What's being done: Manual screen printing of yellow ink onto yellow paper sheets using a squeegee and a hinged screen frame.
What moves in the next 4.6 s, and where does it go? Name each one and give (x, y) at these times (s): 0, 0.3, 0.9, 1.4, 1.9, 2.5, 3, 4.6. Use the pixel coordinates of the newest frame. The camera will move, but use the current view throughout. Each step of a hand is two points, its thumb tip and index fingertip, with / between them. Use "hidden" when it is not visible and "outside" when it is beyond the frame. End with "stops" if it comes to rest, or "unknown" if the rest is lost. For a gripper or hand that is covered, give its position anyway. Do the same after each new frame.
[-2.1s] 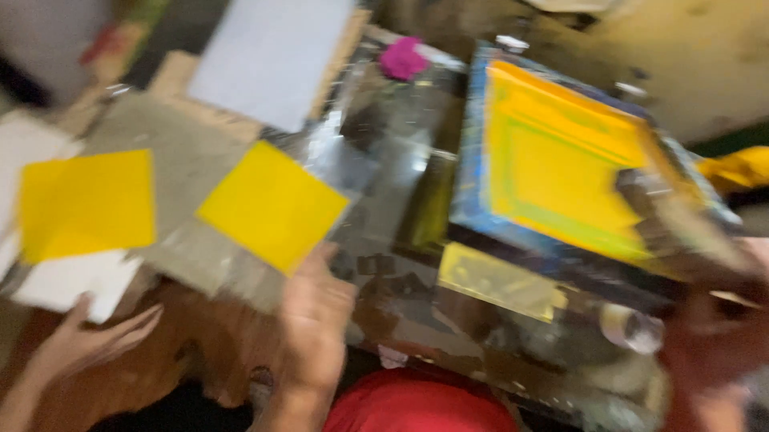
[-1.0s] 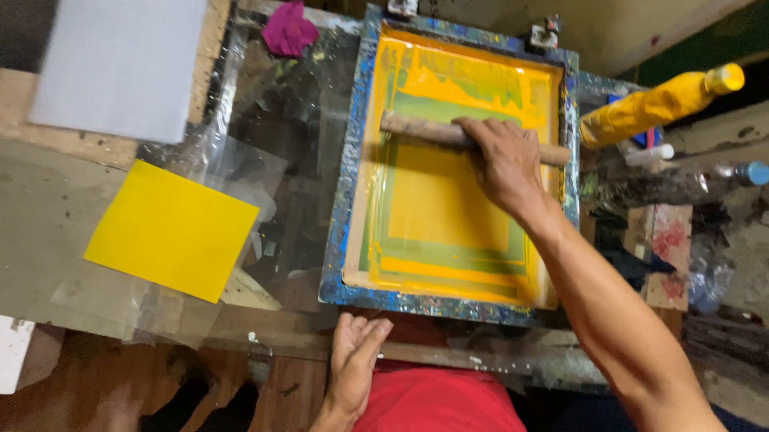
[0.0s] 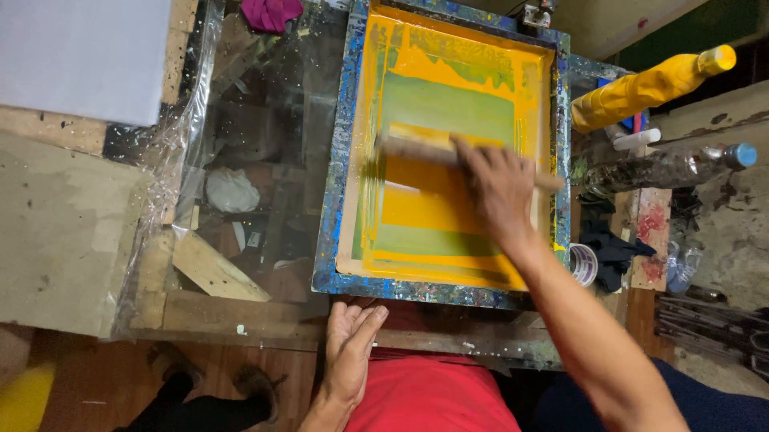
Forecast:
wooden squeegee: (469, 162) (473, 95) (454, 224) (457, 177) (466, 85) (590, 183) outside (595, 57)
blue hinged screen frame: (447, 156) (445, 153) (442, 151) (444, 153) (444, 152) (504, 113) (544, 63) (499, 107)
clear sheet with yellow print: hidden hidden hidden hidden hidden (457, 257) (443, 189) (71, 210)
left hand: (380, 310)/(348, 322) (366, 299)/(357, 312) (364, 292)/(360, 298) (365, 293)/(359, 288) (365, 292)/(356, 297) (426, 306)/(389, 243) (387, 261)/(374, 253) outside
right hand: (474, 172)/(457, 135) (462, 116)/(458, 78) (453, 247)/(434, 204) (454, 201)/(441, 154) (455, 113)/(451, 61) (662, 196)/(696, 168) outside (628, 226)/(629, 167)

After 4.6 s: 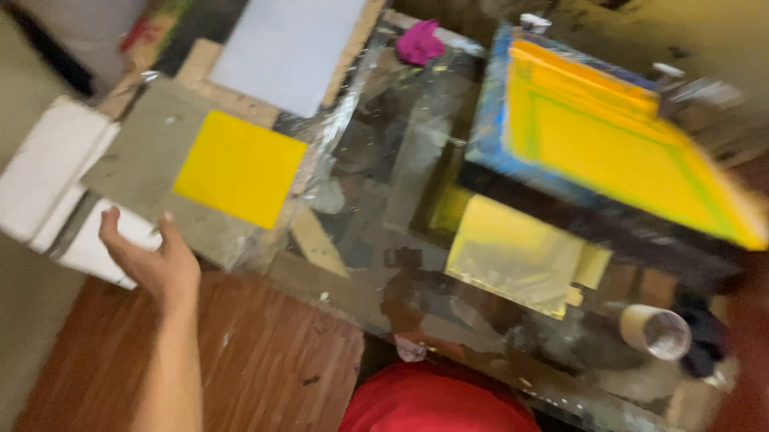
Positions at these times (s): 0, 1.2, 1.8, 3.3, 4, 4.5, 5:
wooden squeegee: (715, 126) (582, 136) (548, 294) (539, 254) (568, 135) (586, 251) outside
blue hinged screen frame: (607, 156) (547, 193) (548, 191) (537, 191) (539, 189) (575, 173) (647, 127)
left hand: (168, 223)/(131, 217) (448, 315)/(420, 318) (450, 313)/(427, 312) (436, 293)/(428, 299) (435, 298)/(424, 300) (471, 319)/(437, 293) (471, 277)/(448, 248)
right hand: (729, 292)/(739, 232) (568, 151)/(570, 124) (550, 311)/(536, 271) (525, 272)/(525, 229) (551, 161)/(558, 113) (636, 263)/(639, 233) outside

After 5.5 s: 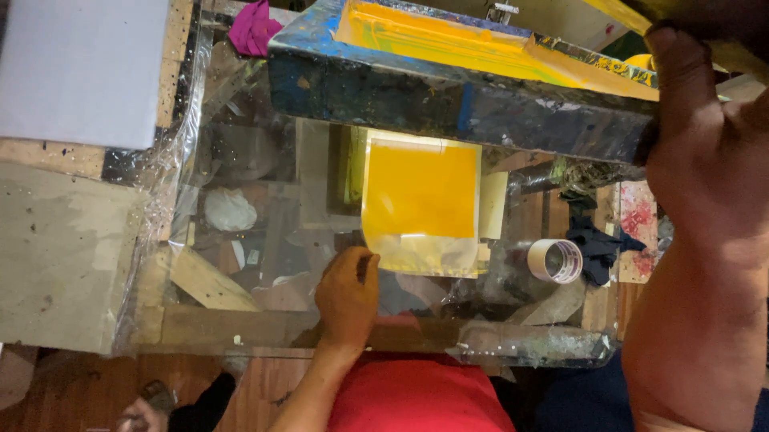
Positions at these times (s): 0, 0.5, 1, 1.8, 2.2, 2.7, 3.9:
wooden squeegee: (697, 26) (686, 31) (531, 150) (456, 242) (443, 101) (439, 135) (436, 134)
blue hinged screen frame: (481, 72) (481, 73) (454, 125) (431, 156) (425, 158) stops
clear sheet with yellow print: (422, 194) (356, 194) (208, 237) hidden hidden hidden hidden
left hand: (375, 257)/(372, 253) (285, 256)/(277, 257) (140, 318)/(79, 319) (367, 317)/(336, 326) (364, 313)/(337, 322) (361, 309)/(333, 321) (352, 295)/(344, 286)
right hand: (680, 27)/(676, 24) (667, 42)/(664, 38) (592, 167)/(618, 135) (457, 247)/(440, 216) (433, 120)/(428, 81) (437, 152)/(421, 116) (431, 158)/(420, 113)

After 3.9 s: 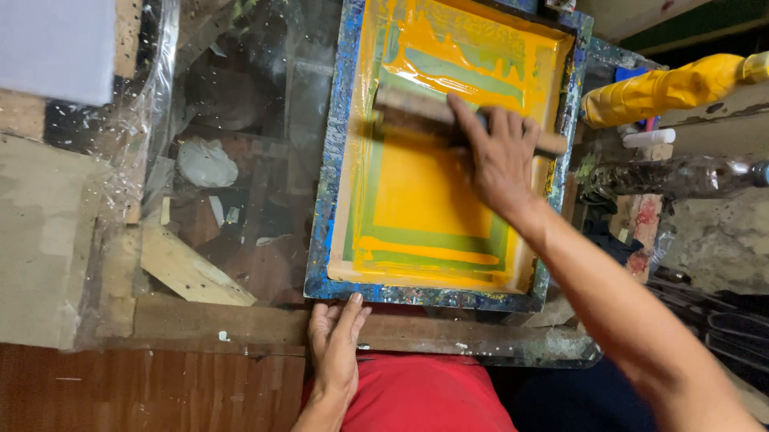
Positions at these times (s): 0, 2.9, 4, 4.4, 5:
wooden squeegee: (469, 124) (623, 12) (490, 137) (489, 74) (465, 245)
blue hinged screen frame: (447, 150) (524, 73) (460, 154) (457, 154) (453, 148)
left hand: (355, 298)/(345, 286) outside (375, 321)/(343, 328) (373, 319)/(348, 323) (362, 302)/(348, 294)
right hand: (457, 151)/(455, 97) (648, 184)/(622, 185) (487, 144)/(475, 99) (471, 95)/(472, 40) (462, 263)/(441, 220)

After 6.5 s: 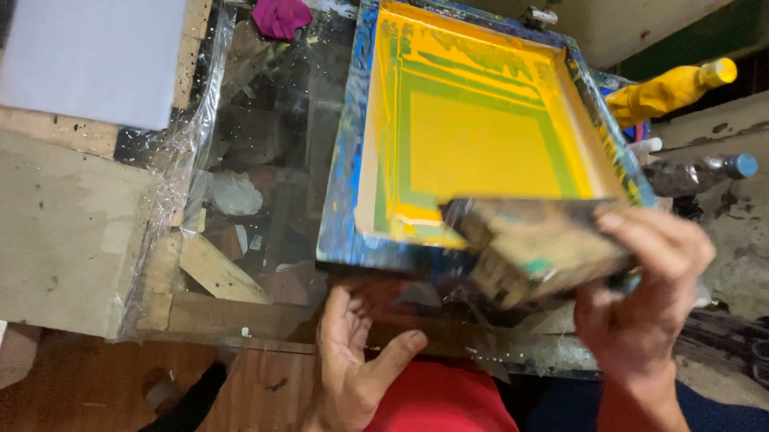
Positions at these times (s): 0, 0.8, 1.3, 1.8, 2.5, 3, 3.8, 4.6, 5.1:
wooden squeegee: (541, 246) outside (740, 80) (574, 134) (483, 282) (472, 133) (470, 216) (457, 246) (463, 147)
blue hinged screen frame: (475, 144) (528, 102) (518, 103) (493, 148) (459, 162) (454, 165) (451, 166) stops
clear sheet with yellow print: hidden (441, 202) (378, 202) (175, 204) (175, 204) hidden hidden hidden hidden
left hand: (417, 332)/(388, 289) (386, 263)/(385, 262) (291, 248)/(289, 245) (85, 314)/(66, 308) (377, 318)/(366, 300) (377, 313)/(360, 315) (371, 306)/(356, 313) (368, 299)/(355, 307) (368, 300)/(360, 297)
right hand: (603, 252)/(611, 220) outside (738, 84)/(750, 85) (656, 187)/(635, 206) (481, 296)/(464, 258) (462, 142)/(457, 108) (467, 228)/(450, 192) (456, 262)/(435, 229) (453, 170)/(446, 127)

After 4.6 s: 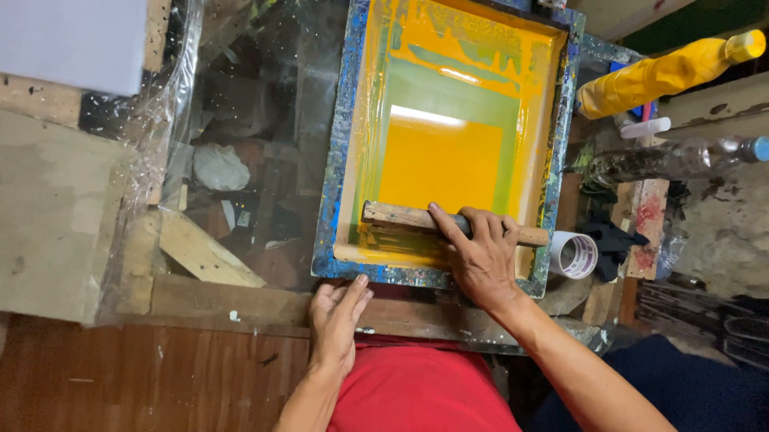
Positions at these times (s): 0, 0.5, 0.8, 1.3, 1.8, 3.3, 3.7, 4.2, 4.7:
wooden squeegee: (457, 227) (466, 121) (476, 59) (531, 238) outside (567, 133) (500, 256) (443, 272) (423, 271)
blue hinged screen frame: (447, 144) (447, 138) (448, 136) (485, 119) (563, 65) (484, 104) (477, 145) (442, 147) (436, 147)
clear sheet with yellow print: hidden hidden hidden hidden (436, 186) (120, 201) stops
left hand: (362, 280)/(349, 288) (362, 281)/(353, 278) (362, 282)/(353, 286) (404, 317)/(362, 279) (388, 249)/(365, 227) (72, 291)/(22, 284) (432, 324)/(403, 279) (382, 276)/(385, 275) (379, 276)/(378, 273)
right hand: (454, 243)/(435, 209) (454, 146)/(450, 98) (462, 90)/(459, 31) (594, 249)/(596, 216) outside (618, 191)/(613, 264) (522, 263)/(501, 251) (490, 296)/(492, 267) (604, 105)/(664, 104)

